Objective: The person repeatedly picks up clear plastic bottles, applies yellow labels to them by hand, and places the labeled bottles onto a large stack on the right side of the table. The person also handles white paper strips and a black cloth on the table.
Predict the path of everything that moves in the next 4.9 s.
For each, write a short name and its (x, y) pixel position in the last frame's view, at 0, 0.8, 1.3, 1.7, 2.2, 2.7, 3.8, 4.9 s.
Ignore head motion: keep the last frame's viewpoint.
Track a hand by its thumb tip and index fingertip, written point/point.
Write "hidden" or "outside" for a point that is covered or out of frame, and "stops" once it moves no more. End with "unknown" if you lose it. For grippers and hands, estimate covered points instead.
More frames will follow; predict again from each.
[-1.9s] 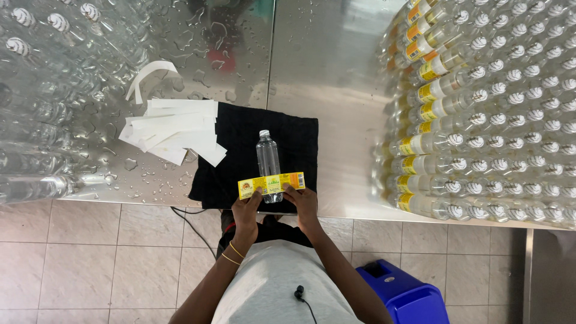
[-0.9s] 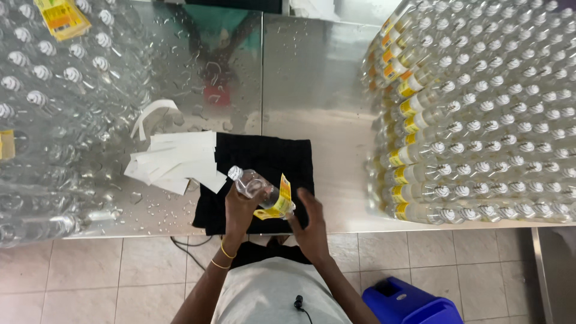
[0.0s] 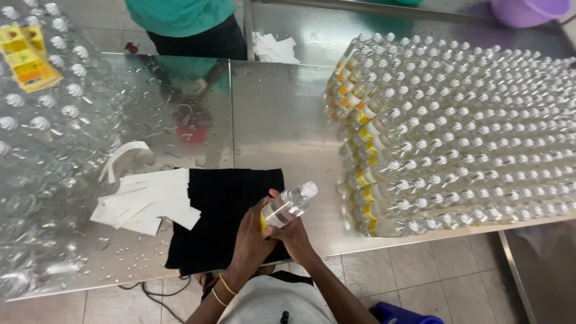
clear plastic bottle: (288, 206) (371, 141) hidden hidden hidden hidden hidden hidden
yellow label: (273, 217) (361, 138) hidden hidden hidden hidden hidden hidden
clear plastic bottle: hidden hidden hidden (36, 167) (112, 169) (247, 227) (236, 222) (236, 222)
yellow label: hidden hidden outside outside outside (108, 186) (231, 200) (224, 216)
white label backing strip: hidden hidden hidden hidden hidden (130, 186) (238, 199) (232, 215)
left hand: (277, 230)/(265, 200) (234, 228)/(213, 204) outside outside outside (85, 190)/(88, 185) (221, 197)/(227, 192) (220, 193)/(213, 174)
right hand: (264, 229)/(271, 192) (366, 153)/(375, 134) (159, 173)/(159, 151) (33, 168)/(17, 141) (120, 165)/(149, 132) (227, 207)/(239, 188) (225, 202)/(234, 186) (248, 189)/(250, 179)

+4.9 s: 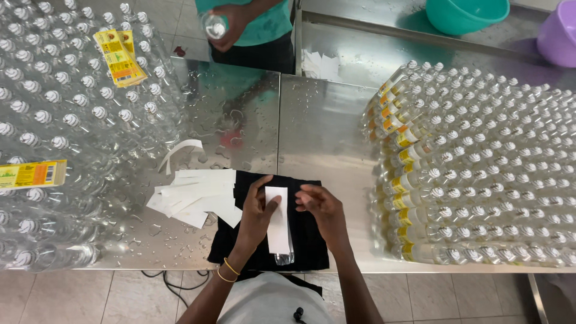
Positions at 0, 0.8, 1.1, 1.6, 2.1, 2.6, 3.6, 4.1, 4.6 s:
yellow label: (277, 220) (308, 199) (316, 207) (286, 197) (320, 190) (285, 205) (287, 237) (284, 241) (283, 244)
white label backing strip: (277, 220) (303, 203) (310, 209) (241, 197) (176, 176) stops
left hand: (272, 197)/(267, 178) (305, 227)/(300, 205) (287, 214)/(294, 207) (219, 197)/(226, 193) (223, 205)/(224, 191) (271, 213)/(264, 201) (274, 246)/(273, 244) (274, 247)/(269, 250) (272, 249)/(267, 252)
right hand: (303, 197)/(302, 188) (306, 209)/(310, 203) (297, 216)/(300, 211) (311, 203)/(318, 200) (333, 197)/(338, 195) (315, 218)/(305, 218) (302, 242)/(295, 239) (296, 243)/(296, 245) (295, 245)/(295, 246)

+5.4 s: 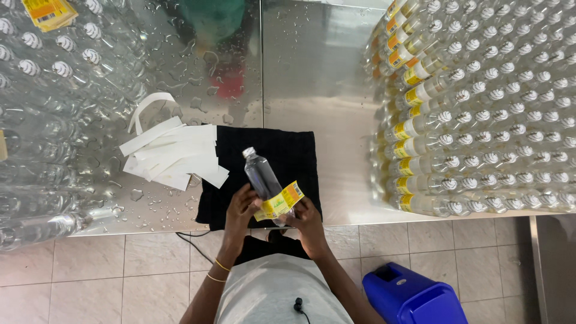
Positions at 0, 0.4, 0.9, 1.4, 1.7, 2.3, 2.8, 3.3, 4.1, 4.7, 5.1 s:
clear plastic bottle: (265, 184) (269, 182) (315, 164) (332, 167) (365, 115) hidden hidden hidden hidden hidden hidden
yellow label: (280, 202) (283, 200) (299, 175) (315, 173) (363, 117) hidden hidden hidden hidden hidden hidden
clear plastic bottle: hidden hidden hidden hidden hidden hidden hidden (114, 102) (276, 185) stops
yellow label: hidden hidden hidden hidden hidden outside outside outside (212, 153) (285, 174) (294, 162)
white label backing strip: hidden hidden hidden hidden hidden hidden hidden hidden (216, 152) (285, 173) (294, 161)
left hand: (261, 202)/(248, 185) (274, 185)/(261, 173) (298, 208)/(287, 174) (317, 179)/(315, 154) (331, 160)/(310, 121) (156, 217)/(135, 200) (38, 160)/outside (12, 157)/outside (179, 158)/(176, 143) (272, 178)/(261, 155) (254, 171)/(250, 162)
right hand: (277, 218)/(292, 194) (280, 210)/(291, 183) (289, 189)/(296, 163) (342, 182)/(339, 149) (380, 115)/(378, 96) (350, 104)/(351, 86) (77, 97)/(57, 58) (109, 109)/(95, 73) (256, 168)/(273, 138) (302, 152)/(305, 138) (320, 165)/(338, 149)

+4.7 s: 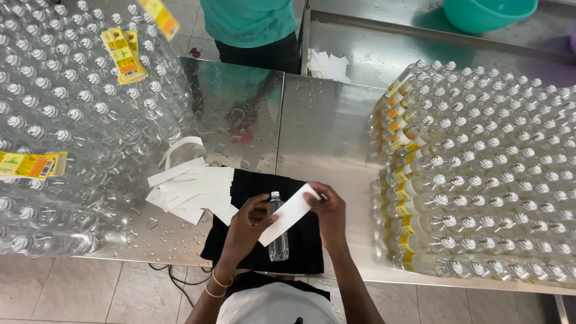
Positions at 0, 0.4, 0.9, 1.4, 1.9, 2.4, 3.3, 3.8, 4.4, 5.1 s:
yellow label: (289, 214) (297, 204) (263, 211) (252, 208) (252, 215) (263, 222) (265, 225) (304, 216) (273, 228) (278, 239)
white label backing strip: (289, 214) (299, 204) (268, 211) (259, 210) (246, 198) (256, 233) (249, 220) (192, 168) stops
left hand: (276, 217)/(269, 196) (260, 209)/(258, 201) (249, 209)/(248, 197) (248, 212)/(246, 204) (231, 195)/(223, 182) (239, 212)/(244, 207) (236, 208)/(247, 202) (222, 206)/(219, 193) (261, 235)/(258, 231) (258, 241)/(256, 250)
right hand: (305, 196)/(309, 185) (321, 210)/(339, 197) (254, 219)/(263, 193) (254, 215)/(253, 200) (310, 205)/(310, 196) (282, 208)/(281, 208) (279, 218)/(276, 218) (318, 216)/(316, 217) (297, 237)/(287, 237) (296, 241)/(296, 246)

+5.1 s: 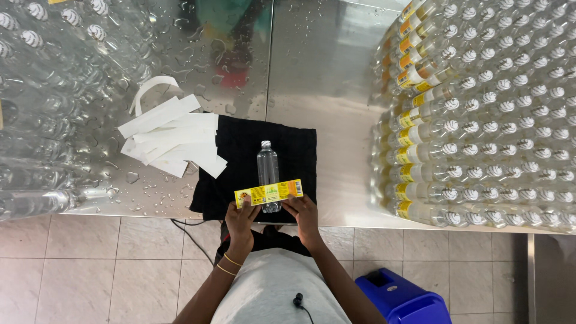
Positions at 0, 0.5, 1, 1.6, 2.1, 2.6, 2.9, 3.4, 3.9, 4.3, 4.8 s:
clear plastic bottle: (268, 176) (268, 176) (268, 176) (266, 176) (262, 177) (293, 164) (291, 171) (382, 105) hidden hidden hidden
yellow label: (268, 193) (269, 194) (270, 193) (281, 197) (273, 199) (278, 179) (279, 181) (375, 113) hidden hidden hidden
left hand: (248, 195)/(246, 203) (248, 195)/(245, 203) (253, 193)/(251, 199) (261, 187)/(258, 160) (270, 181)/(262, 160) (278, 207)/(263, 163) (289, 191)/(282, 161) (319, 157)/(305, 122) (215, 198)/(198, 183) (37, 154)/(1, 136) outside
right hand: (288, 194)/(288, 198) (289, 196)/(289, 201) (284, 196)/(285, 200) (279, 215)/(297, 183) (261, 206)/(274, 173) (268, 184)/(280, 157) (292, 195)/(336, 136) (385, 110)/(386, 88) (417, 83)/(425, 56) (195, 105)/(190, 68) (120, 59)/(122, 24)

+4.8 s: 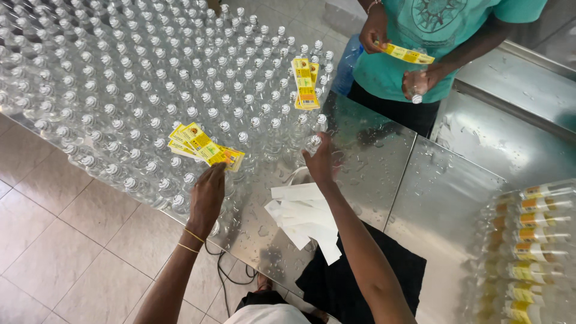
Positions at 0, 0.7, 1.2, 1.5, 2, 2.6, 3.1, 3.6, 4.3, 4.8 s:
clear plastic bottle: (310, 148) (368, 288) (385, 301) stops
yellow label: (203, 145) (354, 217) (410, 283) (453, 290) (465, 310) (430, 300) (446, 305) (427, 319) (428, 322) (398, 320)
white label backing strip: hidden (349, 215) (398, 276) (438, 281) (445, 299) (414, 290) (396, 271) (402, 317) (411, 311) (382, 299)
left hand: (223, 174)/(226, 164) (322, 208)/(322, 193) (408, 258)/(411, 238) (407, 283)/(400, 265) (423, 290)/(421, 279) (407, 288)/(408, 284) (377, 270)/(373, 266) (411, 294)/(414, 290) outside/(408, 294) (376, 284)/(383, 284)
right hand: (303, 150)/(320, 132) (364, 261)/(383, 248) (399, 272)/(402, 254) (462, 287)/(455, 279) (442, 308)/(460, 295) (415, 302)/(413, 280) (440, 307)/(436, 315) (429, 315)/(426, 302) (415, 315)/(409, 306) (394, 308)/(389, 297)

